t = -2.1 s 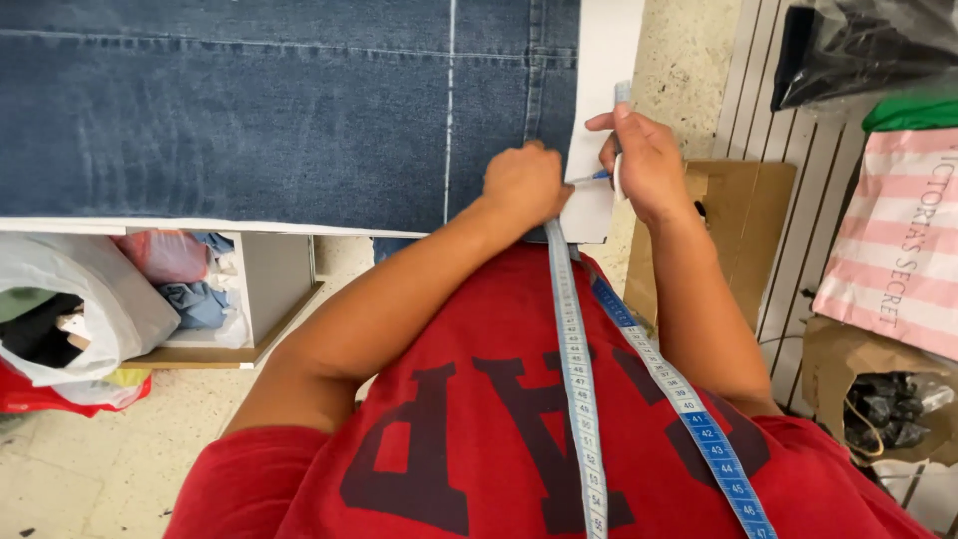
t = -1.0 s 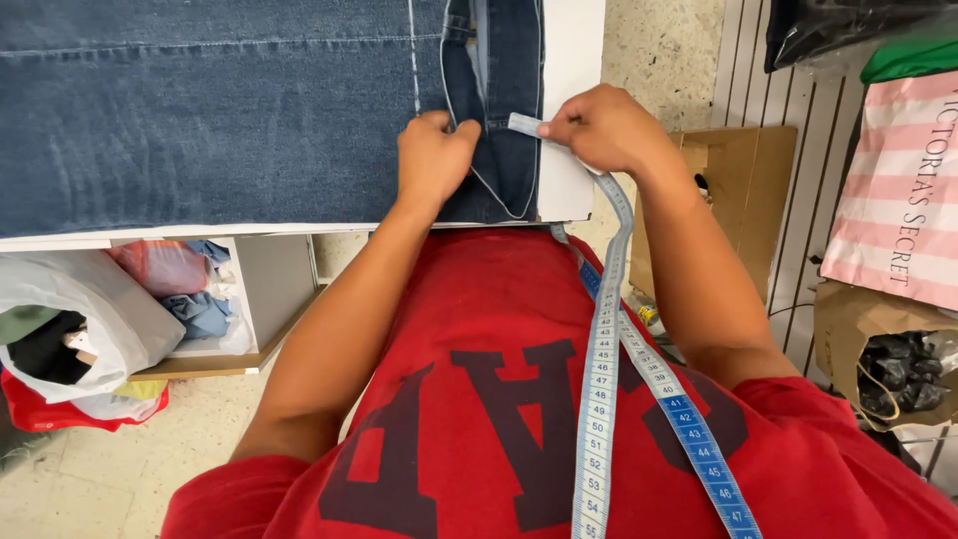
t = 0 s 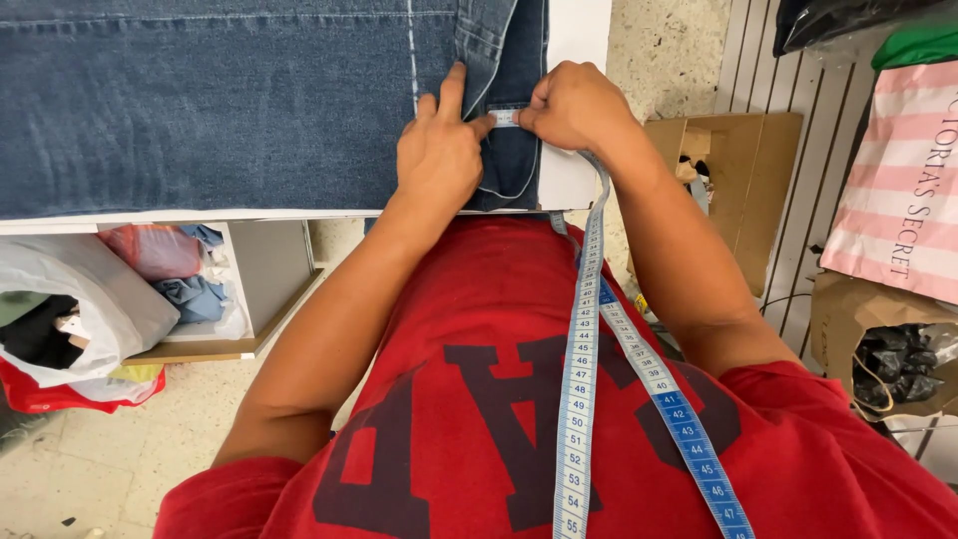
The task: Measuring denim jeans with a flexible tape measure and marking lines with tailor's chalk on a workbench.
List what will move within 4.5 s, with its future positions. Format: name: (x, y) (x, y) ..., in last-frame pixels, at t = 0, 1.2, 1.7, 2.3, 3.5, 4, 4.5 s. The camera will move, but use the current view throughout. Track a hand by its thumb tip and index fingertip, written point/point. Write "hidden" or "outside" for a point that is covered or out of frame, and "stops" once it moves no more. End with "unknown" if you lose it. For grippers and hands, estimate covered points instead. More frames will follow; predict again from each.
blue and white tape measure: (591, 262) (583, 257) (593, 249) (591, 252) (565, 174) (583, 157) (543, 159)
white tailor's chalk: hidden hidden (594, 135) (593, 131) outside outside hidden
blue denim jeans: (269, 105) (273, 105) (274, 110) (271, 110) (259, 81) stops
left hand: (470, 138)/(491, 121) (464, 146)/(491, 111) (457, 150)/(488, 111) (460, 149)/(492, 104) (500, 36)/outside (499, 12)/outside (495, 7)/outside
right hand: (518, 118)/(542, 133) (514, 111)/(536, 130) (540, 115)/(552, 129) (545, 110)/(560, 127) outside outside outside

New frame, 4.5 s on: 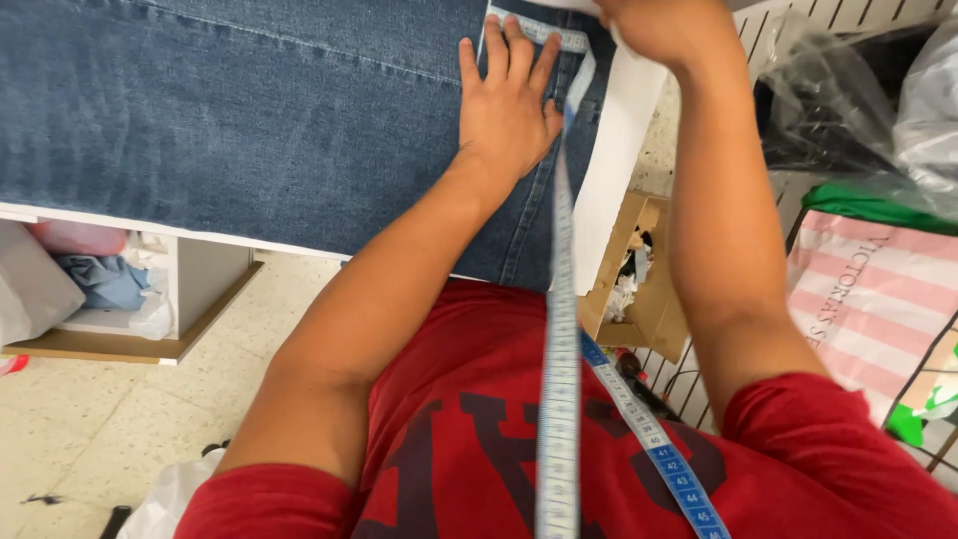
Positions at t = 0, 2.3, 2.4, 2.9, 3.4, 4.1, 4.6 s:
blue and white tape measure: (563, 247) (583, 247) (600, 248) (573, 240) (593, 274) (592, 312) (592, 314)
left hand: (553, 100)/(555, 34) (568, 98)/(584, 25) (569, 97)/(583, 21) (571, 100)/(583, 25) (556, 157)/(562, 98) (551, 231)/(527, 175) (545, 233)/(511, 175)

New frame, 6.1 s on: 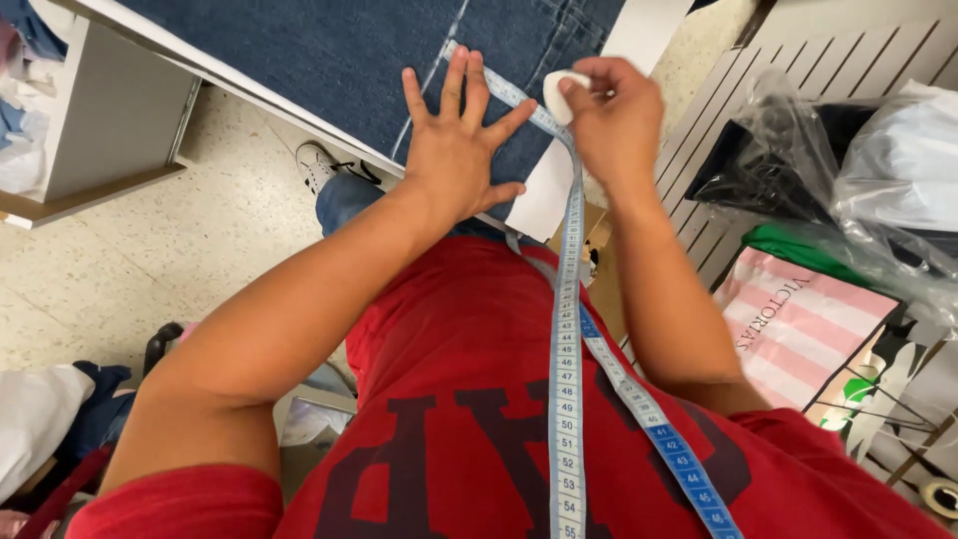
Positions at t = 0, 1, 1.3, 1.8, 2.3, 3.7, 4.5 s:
blue and white tape measure: (569, 262) (504, 227) (497, 228) (499, 259) (594, 284) (556, 326) (535, 330)
white tailor's chalk: (561, 93) (560, 94) (561, 83) (579, 62) hidden (513, 191) (511, 200)
left hand: (525, 191)/(533, 99) (520, 188)/(534, 95) (510, 194)/(535, 95) (525, 190)/(535, 93) (522, 205)/(521, 120) (475, 256)/(491, 192) (465, 254)/(495, 187)
right hand: (568, 78)/(574, 69) (564, 88)/(572, 76) (565, 83)/(574, 71) (592, 57)/(601, 46) (550, 142)/(541, 146) (524, 193)/(506, 199) (520, 195)/(507, 206)

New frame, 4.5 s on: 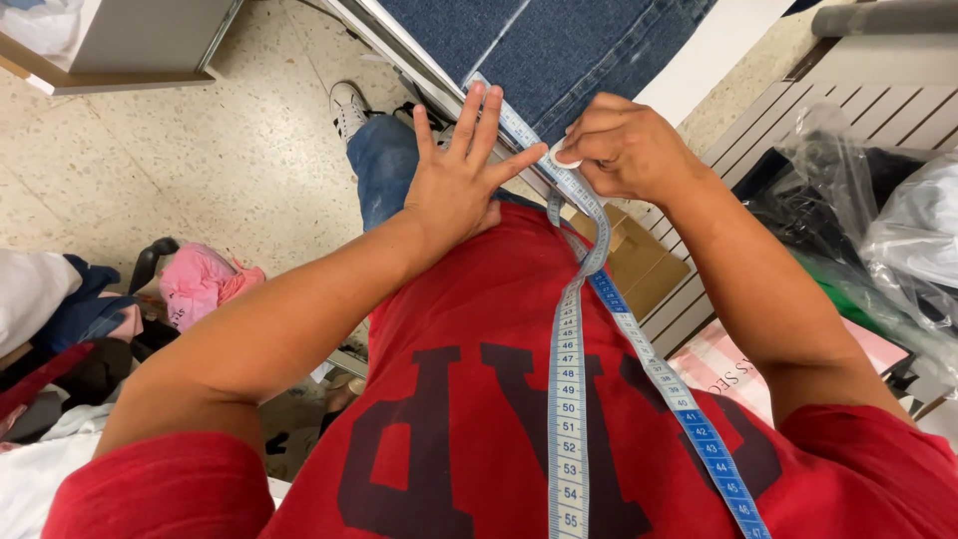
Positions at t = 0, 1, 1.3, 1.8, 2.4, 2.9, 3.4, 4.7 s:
blue and white tape measure: (579, 281) (587, 268) (636, 270) (598, 324) (598, 324) (598, 324) (598, 324) (692, 372)
white tailor's chalk: (564, 156) (723, 69) (729, 49) (737, 18) (731, 9) (731, 12) (736, 8) hidden
blue denim jeans: (516, 37) (516, 37) (516, 37) (516, 37) (516, 37) outside outside outside
left hand: (498, 209)/(550, 140) (498, 192)/(546, 136) (524, 168)/(526, 154) (597, 139)/(632, 65) (599, 134)/(616, 43) (595, 58)/(612, 19) (587, 170)/(616, 74) (594, 161)/(583, 153)
right hand: (575, 153)/(560, 161) (690, 85)/(718, 70) (643, 147)/(647, 139) (728, 9)/outside outside outside outside (581, 313)/(555, 292)

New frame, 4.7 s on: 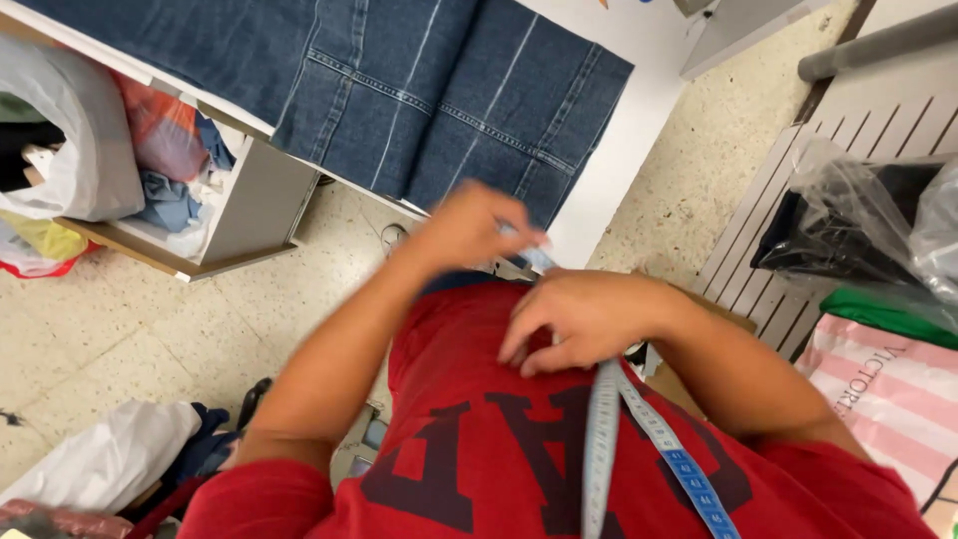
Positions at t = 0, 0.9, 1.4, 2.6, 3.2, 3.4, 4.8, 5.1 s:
blue and white tape measure: (605, 397) (609, 217) (575, 221) (631, 164) (613, 170) (610, 174) (596, 177) (589, 192)
white tailor's chalk: hidden hidden (587, 155) (663, 114) (615, 76) (614, 75) (617, 56) (637, 106)
left hand: (530, 250)/(523, 246) (585, 216)/(613, 228) (535, 67)/(527, 67) (592, 139)/(586, 77) (592, 152)/(591, 84) stops
right hand: (532, 368)/(508, 355) (625, 320)/(580, 286) (551, 110)/(555, 133) (608, 96)/(627, 124) (617, 66)/(622, 55) (616, 62)/(621, 55) (617, 51)/(623, 45) (622, 82)/(630, 87)

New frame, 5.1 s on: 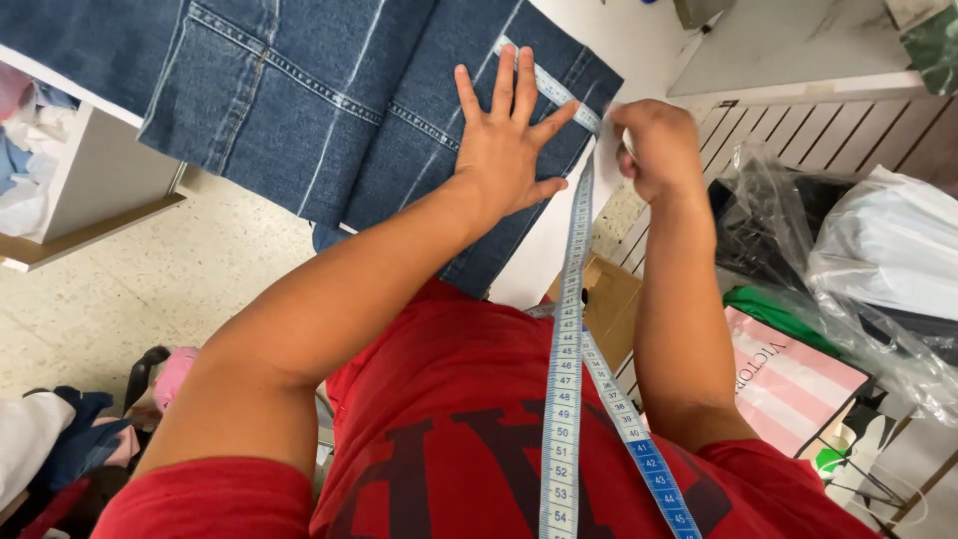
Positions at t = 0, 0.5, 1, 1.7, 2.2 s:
blue and white tape measure: (573, 262) (504, 340) (431, 372) (422, 398) (463, 399)
white tailor's chalk: (624, 145) (537, 296) (519, 306) (523, 254) (493, 264)
left hand: (568, 186)/(575, 101) (458, 298)/(462, 244) (462, 300)/(463, 258) (453, 319)/(478, 270) (434, 314)/(471, 265)
right hand: (613, 114)/(620, 122) (524, 268)/(509, 275) (500, 287)/(496, 290) (518, 261)/(527, 236) (492, 262)/(507, 256)

